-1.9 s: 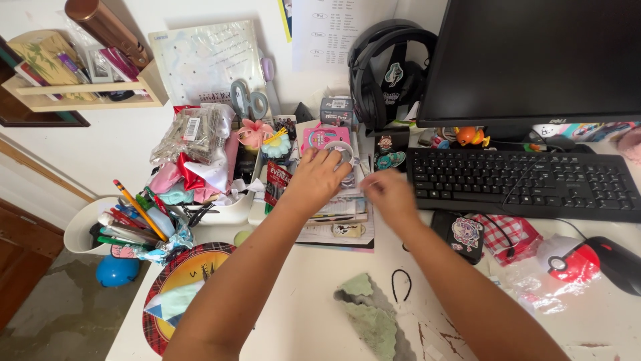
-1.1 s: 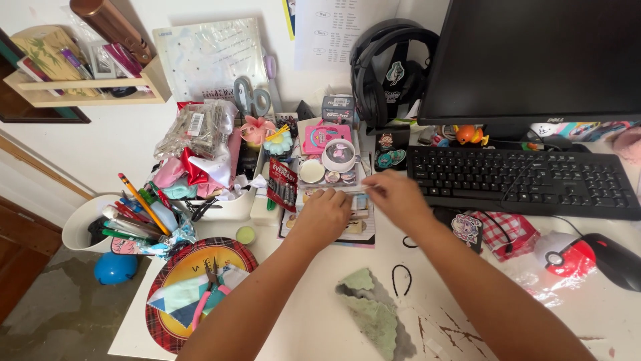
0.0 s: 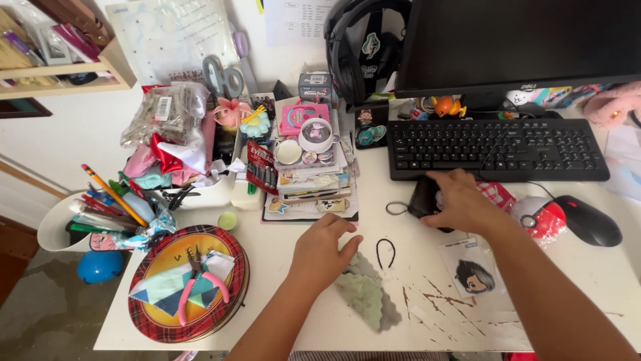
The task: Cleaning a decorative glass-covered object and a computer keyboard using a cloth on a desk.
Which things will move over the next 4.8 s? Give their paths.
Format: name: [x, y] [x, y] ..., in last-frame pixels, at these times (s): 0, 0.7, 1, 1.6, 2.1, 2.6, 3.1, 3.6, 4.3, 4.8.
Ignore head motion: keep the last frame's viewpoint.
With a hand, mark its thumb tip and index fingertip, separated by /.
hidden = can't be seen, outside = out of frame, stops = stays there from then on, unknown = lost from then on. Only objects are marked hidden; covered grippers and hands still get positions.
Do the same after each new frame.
black zip case with stickers: [428, 200] [204, 235] [188, 250] [209, 241] [211, 243] [277, 228] [256, 242] [276, 238] [263, 248] [262, 245]
round red plaid tin: [188, 283] [188, 283] [188, 283] [188, 283] [188, 283] [188, 283] [188, 283] [186, 279] [168, 292] [164, 304]
left hand: [358, 239]/[353, 232] [218, 270]/[180, 244] [169, 274]/[159, 242] [167, 220]/[192, 206] [164, 240]/[188, 233] [236, 265]/[239, 254] [236, 256]/[235, 240] [254, 295]/[212, 253] [230, 295]/[193, 269] [231, 221]/[243, 210]
right hand: [425, 225]/[430, 176] [187, 257]/[234, 206] [202, 229]/[215, 209] [254, 223]/[247, 214] [257, 263]/[257, 229] [299, 225]/[300, 186] [278, 246]/[287, 209] [288, 228]/[293, 202] [268, 240]/[280, 214] [266, 229]/[274, 211]

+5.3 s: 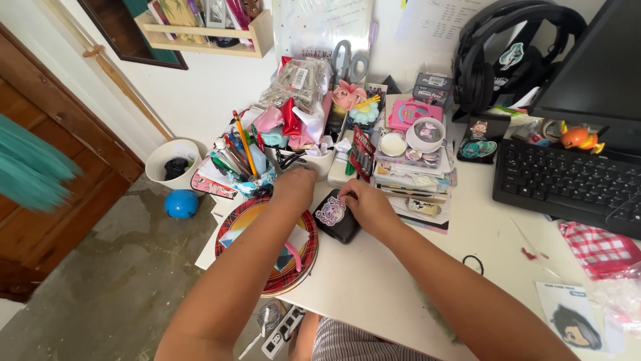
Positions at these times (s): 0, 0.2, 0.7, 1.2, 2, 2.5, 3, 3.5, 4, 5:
black zip case with stickers: [338, 216] [331, 214] [323, 202] [333, 196] [322, 203] stops
green-grey cleaning cloth: [440, 307] [440, 307] [440, 307] [440, 307] [538, 270] [543, 251] outside outside outside outside
clear plastic wrapper: [618, 301] [618, 301] [618, 301] [618, 301] [618, 301] [618, 301] [618, 301] [618, 301] [630, 294] [365, 274]
left hand: [303, 189]/[308, 187] [301, 190]/[305, 188] [301, 187]/[303, 184] [340, 217]/[338, 200] [381, 248]/[394, 229] [408, 274]/[407, 247] [488, 272]/[488, 268] [626, 304]/[603, 263] [632, 278]/[633, 278] [368, 278]/[360, 278]
right hand: [343, 198]/[341, 195] [333, 238]/[330, 197] [336, 229]/[319, 200] [430, 198]/[425, 183] [501, 264]/[496, 247] [523, 246]/[527, 228] outside outside outside [467, 288]/[453, 274]

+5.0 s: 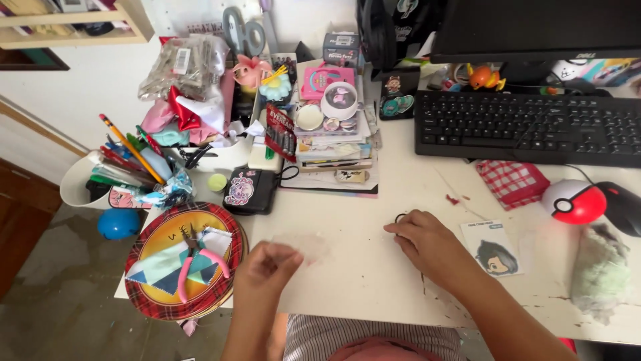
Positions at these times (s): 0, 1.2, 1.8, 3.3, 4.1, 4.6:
black elastic cord: [401, 218] [402, 223] [357, 170] hidden hidden hidden
clear plastic wrapper: [306, 251] [302, 246] [311, 242] [304, 233] [297, 236] [299, 224]
left hand: [300, 256]/[292, 258] [285, 253]/[265, 231] [296, 250]/[283, 225] [287, 232]/[280, 212] [284, 234]/[272, 216] [280, 224]/[268, 206]
right hand: [402, 240]/[388, 229] [413, 222]/[417, 225] [360, 155]/[367, 162] [241, 106]/[234, 97] [305, 141]/[313, 147] [558, 255]/[572, 239]

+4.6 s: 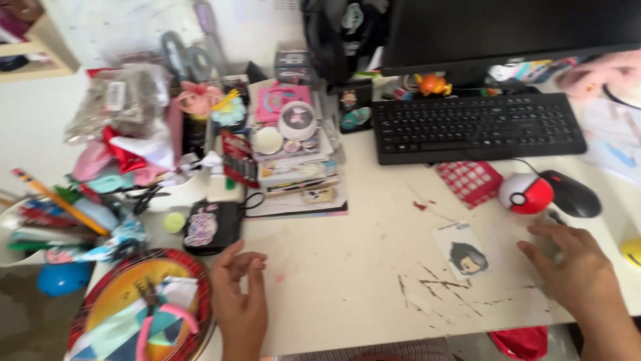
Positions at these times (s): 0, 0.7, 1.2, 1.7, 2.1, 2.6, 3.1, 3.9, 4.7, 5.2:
green-grey cleaning cloth: [546, 241] [546, 241] [546, 241] [546, 241] [546, 241] hidden hidden hidden [545, 230] [321, 273]
cartoon character sticker card: [463, 253] [460, 247] [458, 247] [458, 247] [460, 211] [349, 110] [276, 91] [281, 100] stops
clear plastic wrapper: [275, 259] [299, 257] [298, 261] [295, 268] [295, 270] [296, 270] [289, 265] [298, 257] [276, 246] [258, 253]
left hand: [254, 263]/[239, 246] [277, 259]/[265, 241] [279, 264]/[268, 246] [274, 267]/[264, 250] [275, 269]/[267, 250] [278, 269]/[270, 250] [273, 264]/[266, 247] [285, 261]/[273, 243] [260, 243]/[239, 228] [228, 263]/[205, 253]
right hand: [525, 247]/[535, 230] [452, 251]/[474, 213] [455, 243]/[469, 216] [454, 242]/[465, 221] [498, 205]/[497, 199] [392, 106]/[387, 100] [296, 73]/[287, 67] [417, 145]/[405, 138] [517, 225]/[529, 211] [337, 306]/[315, 276]

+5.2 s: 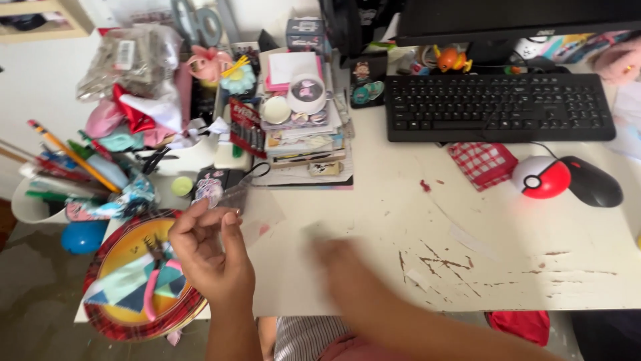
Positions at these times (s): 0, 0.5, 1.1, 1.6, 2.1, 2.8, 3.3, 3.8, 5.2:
green-grey cleaning cloth: [319, 241] [311, 202] [309, 244] [439, 207] [260, 238] [243, 261] [297, 265] [254, 254] [351, 230]
clear plastic wrapper: [255, 213] [230, 234] [271, 231] [277, 229] [170, 262] [144, 277] [160, 269] [163, 262] [171, 252]
left hand: [225, 219]/[203, 207] [207, 245]/[184, 231] [250, 237]/[231, 221] [257, 230]/[237, 215] [143, 272]/[111, 266] [125, 298]/[90, 291] [135, 281]/[108, 274] [144, 269]/[123, 259] [153, 259]/[126, 252]
right hand: [334, 275]/[314, 244] [297, 256]/[300, 206] [315, 301]/[295, 268] [443, 241]/[432, 214] [255, 274]/[230, 244] [222, 246]/[197, 218] [279, 234]/[268, 226] [232, 294]/[220, 282] [276, 256]/[277, 236]

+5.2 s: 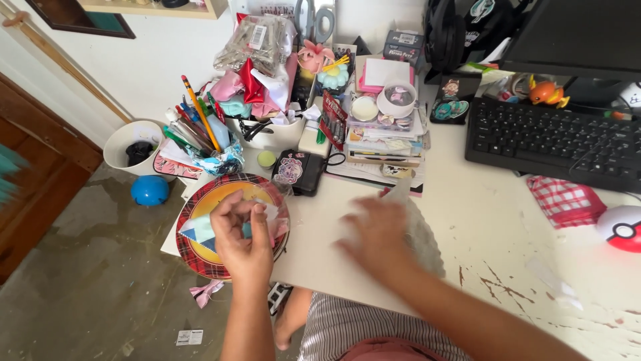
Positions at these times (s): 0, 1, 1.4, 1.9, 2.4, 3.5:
green-grey cleaning cloth: [416, 233] [404, 235] [396, 211] [589, 230] outside hidden
clear plastic wrapper: [268, 206] [289, 201] [364, 207] [373, 209] [445, 178] [546, 208]
red checkered cloth: [565, 202] [565, 202] [565, 202] [565, 202] [565, 202] outside
left hand: [254, 208]/[237, 195] [273, 208]/[258, 195] [347, 198]/[338, 182] [348, 190]/[337, 167] [454, 179]/[456, 159] [536, 222]/[544, 208]
right hand: [339, 239]/[344, 221] [442, 235]/[446, 239] [405, 263]/[392, 208] [629, 228]/[616, 209] [580, 222]/[584, 209] outside

